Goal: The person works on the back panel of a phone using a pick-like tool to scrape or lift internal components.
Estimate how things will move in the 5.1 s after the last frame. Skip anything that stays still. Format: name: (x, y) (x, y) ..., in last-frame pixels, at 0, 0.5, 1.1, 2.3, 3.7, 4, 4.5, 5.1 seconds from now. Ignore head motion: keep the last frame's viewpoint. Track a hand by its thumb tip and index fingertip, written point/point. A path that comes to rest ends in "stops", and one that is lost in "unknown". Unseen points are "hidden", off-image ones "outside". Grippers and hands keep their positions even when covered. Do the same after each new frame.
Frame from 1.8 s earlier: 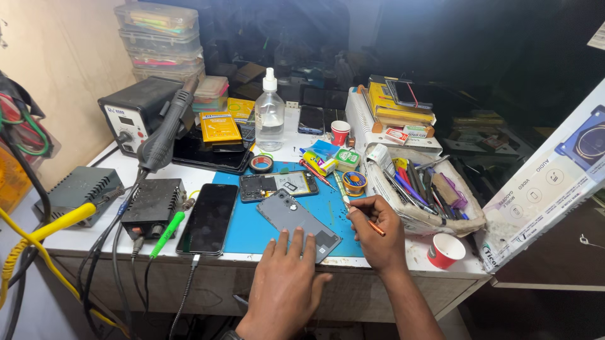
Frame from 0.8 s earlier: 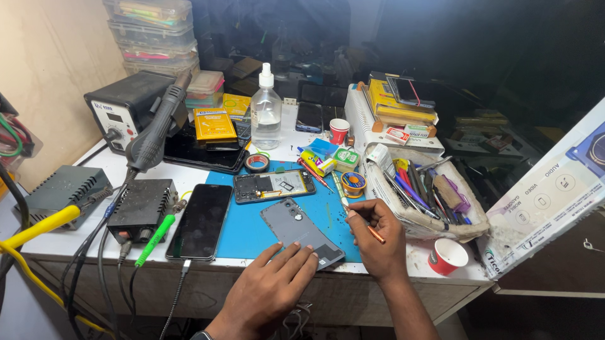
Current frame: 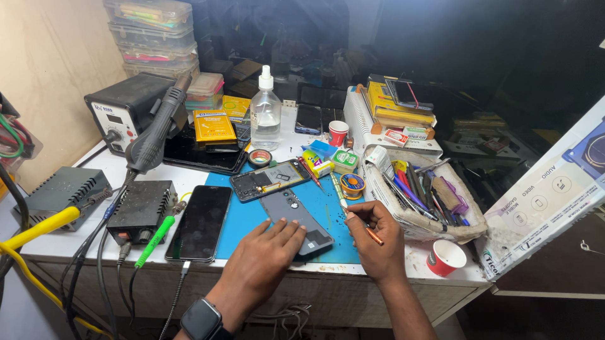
orange-handled pick tool: (369, 230) (370, 235) (368, 251) (368, 252) (368, 249) (358, 236) (346, 242) (356, 240)
left hand: (285, 249)/(300, 225) (315, 261)/(303, 229) (326, 231)/(321, 212) (326, 229)/(322, 212) (326, 231)/(323, 215) (321, 225)/(322, 217) (320, 226)/(322, 214) (318, 232)/(322, 225)
right hand: (349, 218)/(348, 212) (348, 225)/(347, 223) (349, 244)/(352, 245) (348, 242)/(352, 246) (348, 235)/(353, 237) (340, 234)/(337, 228) (335, 240)/(337, 227) (337, 241)/(335, 233)

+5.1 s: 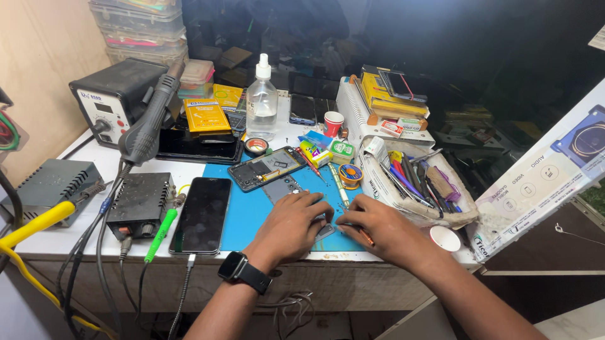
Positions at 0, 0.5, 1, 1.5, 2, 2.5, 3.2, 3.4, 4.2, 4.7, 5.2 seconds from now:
orange-handled pick tool: (361, 232) (359, 228) (356, 228) (359, 229) (353, 233) (365, 219) (365, 233) stops
left hand: (323, 225)/(326, 218) (323, 222)/(319, 205) (323, 221)/(319, 206) (317, 211)/(316, 210) (319, 199)/(312, 200) (316, 206)/(314, 202) (318, 209)/(312, 202) (318, 208)/(313, 201) (321, 208)/(310, 209) stops
right hand: (342, 234)/(340, 225) (339, 232)/(338, 225) (338, 229)/(338, 223) (340, 233)/(338, 227) (341, 228)/(340, 221) (346, 212)/(344, 208) (348, 229)/(348, 231) stops

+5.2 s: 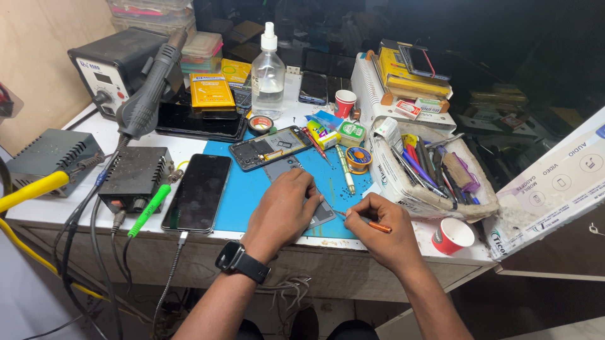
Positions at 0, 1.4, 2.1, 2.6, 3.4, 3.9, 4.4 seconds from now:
orange-handled pick tool: (369, 223) (366, 222) (368, 222) (368, 222) (368, 209) (346, 221) (381, 202)
right hand: (349, 216)/(352, 219) (346, 214)/(349, 216) (348, 213)/(351, 217) (347, 215)/(352, 218) (346, 200)/(344, 195) (332, 212)/(334, 203) (357, 193)/(364, 189)

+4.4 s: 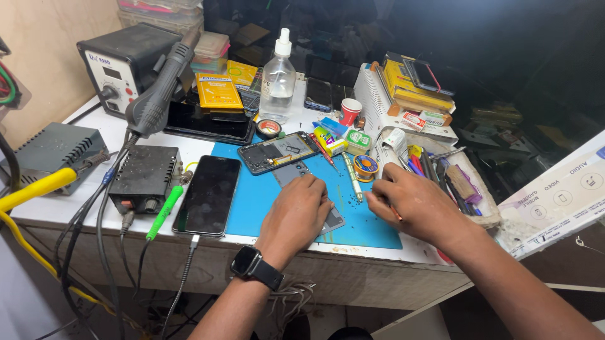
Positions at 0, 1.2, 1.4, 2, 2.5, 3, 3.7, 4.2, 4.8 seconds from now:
orange-handled pick tool: (392, 210) (370, 223) (366, 225) (389, 188) (382, 208) (388, 218) (380, 224) stops
right hand: (370, 201)/(376, 197) (346, 221)/(344, 213) (353, 211)/(356, 202) (371, 182)/(367, 172) (362, 195)/(359, 187) (370, 203)/(361, 203) (360, 211)/(358, 194) (357, 218)/(359, 219) (357, 217)/(359, 219)

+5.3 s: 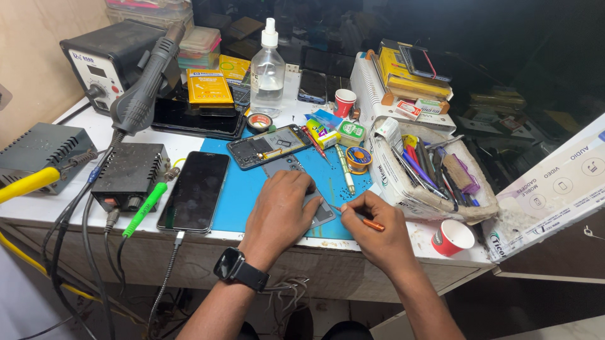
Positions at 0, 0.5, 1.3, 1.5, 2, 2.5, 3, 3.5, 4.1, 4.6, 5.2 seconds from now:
orange-handled pick tool: (364, 221) (363, 222) (362, 220) (361, 221) (362, 220) (363, 220) (361, 219) (360, 218) (363, 218) (359, 219) (341, 221)
right hand: (345, 211)/(347, 215) (343, 212)/(347, 215) (343, 210)/(346, 213) (342, 212)/(345, 214) (342, 210)/(346, 215) (342, 209)/(346, 212) (342, 209)/(346, 213) (342, 208)/(346, 212) (344, 207)/(347, 211) (341, 209)/(345, 209) (329, 208)/(338, 207)

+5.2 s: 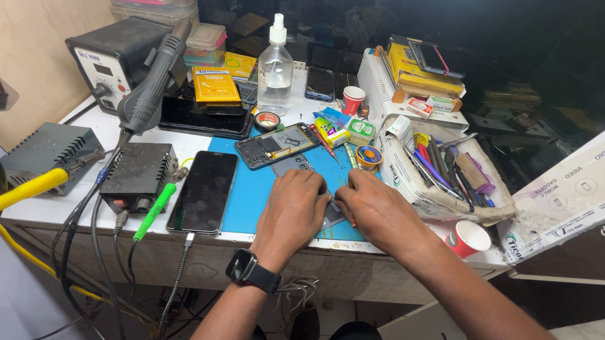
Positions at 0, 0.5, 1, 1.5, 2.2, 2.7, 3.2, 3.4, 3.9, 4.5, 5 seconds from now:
orange-handled pick tool: (353, 222) (388, 195) (380, 211) (374, 210) (372, 210) (371, 210) (371, 211) (370, 210) (367, 208) (364, 207) (369, 209)
left hand: (327, 197)/(322, 193) (329, 197)/(322, 194) (328, 198)/(322, 192) (330, 198)/(322, 192) (330, 197)/(323, 193) (330, 198)/(323, 193) (329, 197)/(322, 193) (316, 193)/(324, 190) (315, 192)/(322, 175) stops
right hand: (340, 209)/(350, 207) (367, 193)/(367, 172) (360, 206)/(360, 206) (354, 206)/(355, 207) (352, 206)/(353, 209) (352, 204)/(352, 206) (352, 204)/(353, 209) (351, 203)/(352, 208) (348, 202)/(350, 206) (346, 200)/(350, 205) (350, 203)/(353, 208)

